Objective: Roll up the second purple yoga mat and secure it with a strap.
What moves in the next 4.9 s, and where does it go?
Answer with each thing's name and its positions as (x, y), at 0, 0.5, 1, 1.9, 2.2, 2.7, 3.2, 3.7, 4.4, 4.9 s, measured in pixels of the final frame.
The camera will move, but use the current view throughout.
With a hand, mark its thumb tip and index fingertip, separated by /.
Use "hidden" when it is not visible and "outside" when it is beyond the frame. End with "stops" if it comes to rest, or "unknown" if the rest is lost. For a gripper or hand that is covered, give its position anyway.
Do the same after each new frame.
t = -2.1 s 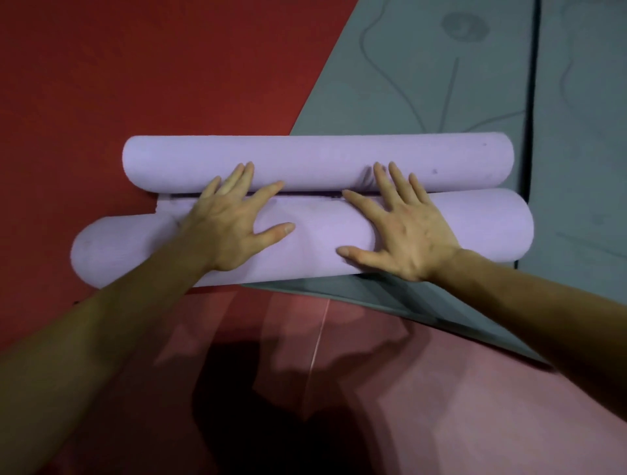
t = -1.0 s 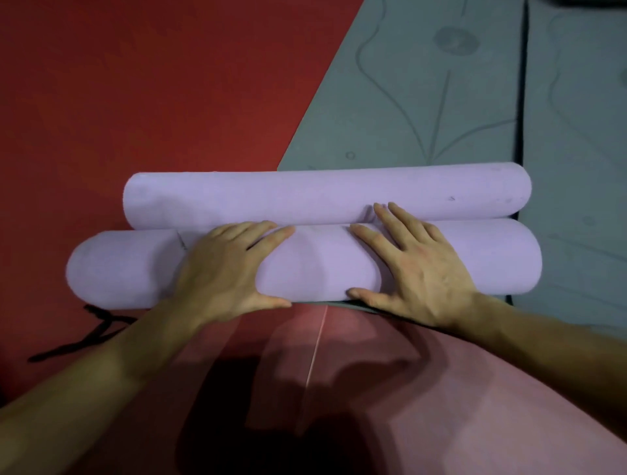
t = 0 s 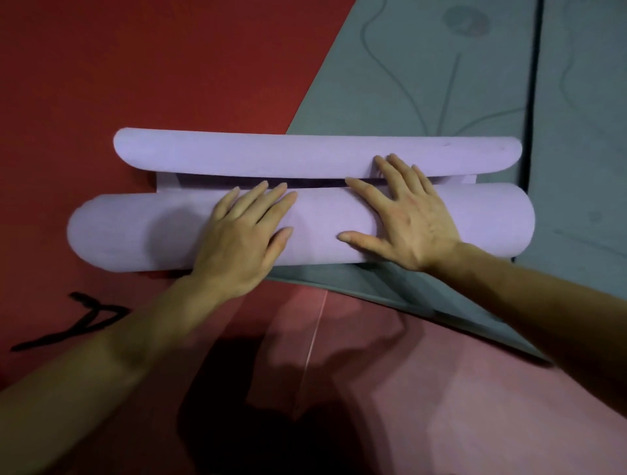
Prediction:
purple yoga mat: (309, 211) (308, 207) (309, 247) (312, 200) (312, 187) (308, 201) (264, 183) (282, 125) hidden hidden
black elastic strap: (83, 324) (83, 324) (83, 324) (83, 324) (83, 324) (83, 324) (83, 324) (5, 320) hidden hidden
left hand: (292, 228)/(290, 189) (289, 258)/(288, 182) (295, 301)/(291, 225) (291, 251)/(277, 178) (278, 239)/(285, 154) (273, 236)/(246, 176) (83, 294)/(61, 277) (115, 311)/(102, 316) unknown
right hand: (343, 229)/(354, 178) (351, 259)/(360, 190) (342, 283)/(345, 218) (350, 225)/(340, 182) (340, 241)/(337, 163) (299, 247)/(311, 164) (177, 273)/(126, 183) (168, 202)/(125, 103) unknown

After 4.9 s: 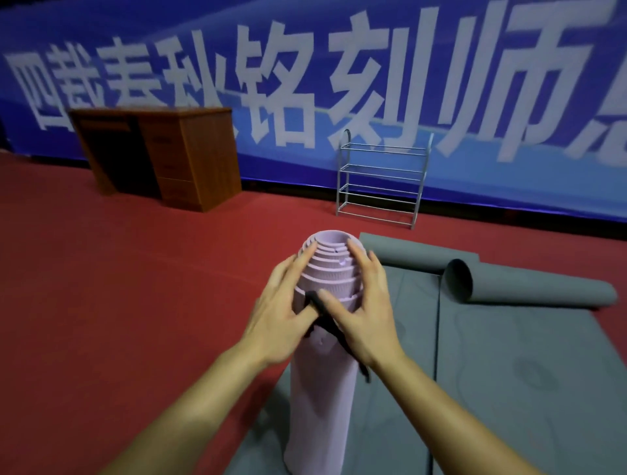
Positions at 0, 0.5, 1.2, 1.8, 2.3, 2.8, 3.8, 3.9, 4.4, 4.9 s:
purple yoga mat: (323, 357) (302, 381) (298, 397) (296, 395) (296, 388) (296, 388) (305, 371) (303, 371) (289, 359) (165, 332)
black elastic strap: (331, 326) (305, 341) (306, 321) (304, 323) (313, 320) (303, 330) (317, 405) (317, 407) (316, 402) (203, 339)
left hand: (318, 297)/(311, 243) (299, 308)/(277, 253) (291, 303)/(279, 274) (263, 300)/(258, 276) (269, 303)/(275, 316) (240, 283)/(233, 298) (301, 402)/(288, 365) (306, 405)/(289, 365) (302, 404)/(280, 355) (189, 328)/(169, 290)
right hand: (320, 290)/(348, 240) (288, 326)/(310, 273) (300, 325)/(317, 307) (347, 307)/(344, 306) (375, 278)/(372, 280) (347, 272)/(343, 280) (310, 396)/(329, 347) (303, 401)/(324, 345) (291, 393)/(318, 345) (186, 317)/(202, 317)

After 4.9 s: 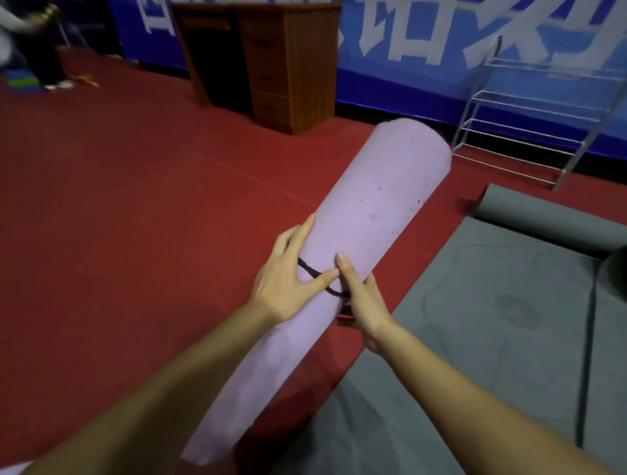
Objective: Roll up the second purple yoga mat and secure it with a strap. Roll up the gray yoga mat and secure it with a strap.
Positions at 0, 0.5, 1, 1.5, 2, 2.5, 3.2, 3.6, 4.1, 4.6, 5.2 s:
purple yoga mat: (323, 274) (178, 423) (164, 434) (164, 434) hidden hidden hidden hidden hidden hidden hidden
black elastic strap: (318, 277) (205, 400) (180, 381) (180, 381) hidden hidden hidden hidden hidden hidden hidden
gray yoga mat: (609, 362) (609, 362) (609, 362) (609, 362) (609, 362) outside outside outside outside outside outside
left hand: (336, 271)/(309, 214) (187, 388)/(169, 368) (219, 416)/(215, 391) outside/(347, 459) outside outside outside outside outside outside outside
right hand: (332, 255)/(337, 256) (191, 397)/(206, 384) (257, 413)/(259, 397) outside outside outside outside outside outside outside outside

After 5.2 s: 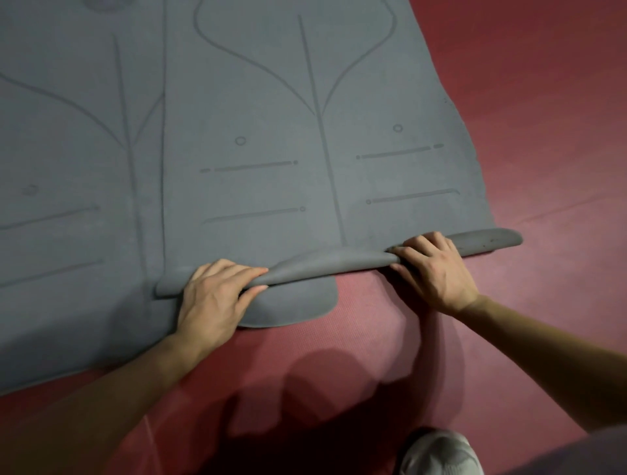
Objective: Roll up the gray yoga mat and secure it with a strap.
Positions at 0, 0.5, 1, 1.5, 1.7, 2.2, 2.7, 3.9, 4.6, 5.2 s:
gray yoga mat: (315, 108) (321, 122) (319, 124) (317, 119) (315, 112) (317, 135) (318, 141) (314, 136) (315, 156) (317, 155)
left hand: (262, 285)/(261, 271) (262, 276)/(259, 270) (256, 282)/(247, 254) (256, 265)/(248, 228) (256, 261)/(248, 240) (251, 278)/(238, 263) (244, 258)/(229, 248) (239, 273)/(231, 245) (238, 270)/(248, 250) (245, 260)/(234, 232)
right hand: (392, 261)/(394, 247) (391, 257)/(387, 248) (384, 271)/(391, 242) (385, 248)/(390, 227) (390, 247)/(395, 230) (389, 254)/(404, 240) (385, 241)/(398, 219) (392, 252)/(403, 229) (385, 236)/(385, 220) (373, 243)/(383, 218)

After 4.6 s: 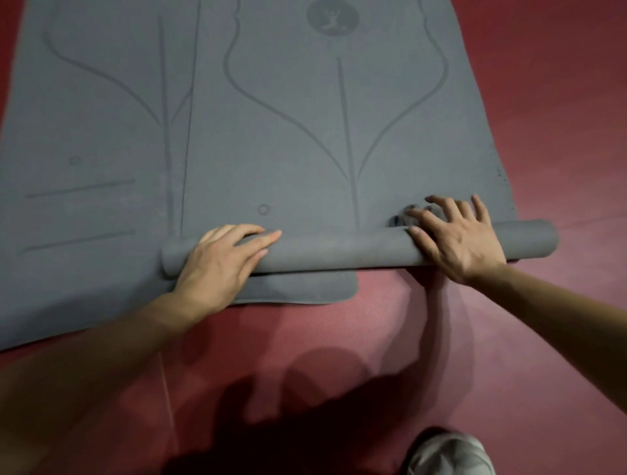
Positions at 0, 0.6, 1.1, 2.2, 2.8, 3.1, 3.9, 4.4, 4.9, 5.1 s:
gray yoga mat: (349, 142) (351, 141) (347, 137) (342, 146) (342, 145) (342, 137) (338, 124) (338, 143) stops
left hand: (264, 249)/(275, 231) (271, 240)/(262, 212) (272, 221)/(266, 189) (272, 277)/(253, 240) (275, 253)/(264, 211) (276, 243)/(266, 205) (280, 229)/(268, 180) (281, 259)/(268, 226) (278, 264)/(269, 218) (283, 265)/(281, 215)
right hand: (414, 228)/(414, 214) (401, 235)/(412, 211) (397, 229)/(401, 195) (409, 270)/(412, 237) (398, 254)/(404, 217) (397, 213)/(404, 204) (385, 210)/(398, 179) (394, 247)/(407, 215) (402, 236)/(406, 213) (399, 227)/(404, 207)

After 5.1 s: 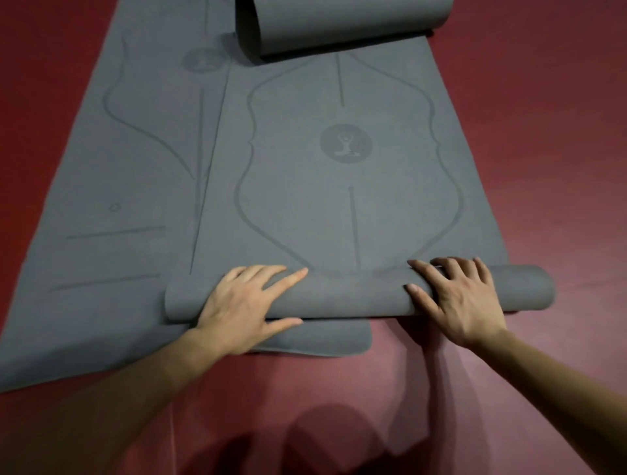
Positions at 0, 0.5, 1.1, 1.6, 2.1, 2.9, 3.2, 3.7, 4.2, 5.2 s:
gray yoga mat: (353, 201) (352, 197) (351, 189) (350, 194) (350, 211) (347, 196) (346, 194) (348, 203) (345, 227) (342, 208)
left hand: (299, 315)/(300, 266) (299, 291)/(292, 251) (303, 280)/(293, 229) (307, 296)/(281, 260) (301, 313)/(296, 263) (300, 283)/(292, 237) (299, 273)/(289, 227) (297, 292)/(281, 251) (287, 316)/(281, 268) (293, 268)/(285, 225)
right hand: (412, 282)/(415, 262) (395, 278)/(403, 246) (387, 264)/(399, 231) (392, 268)/(401, 251) (391, 290)/(402, 265) (386, 266)/(396, 223) (387, 260)/(405, 227) (394, 285)/(410, 247) (389, 309)/(402, 273) (372, 284)/(386, 237)

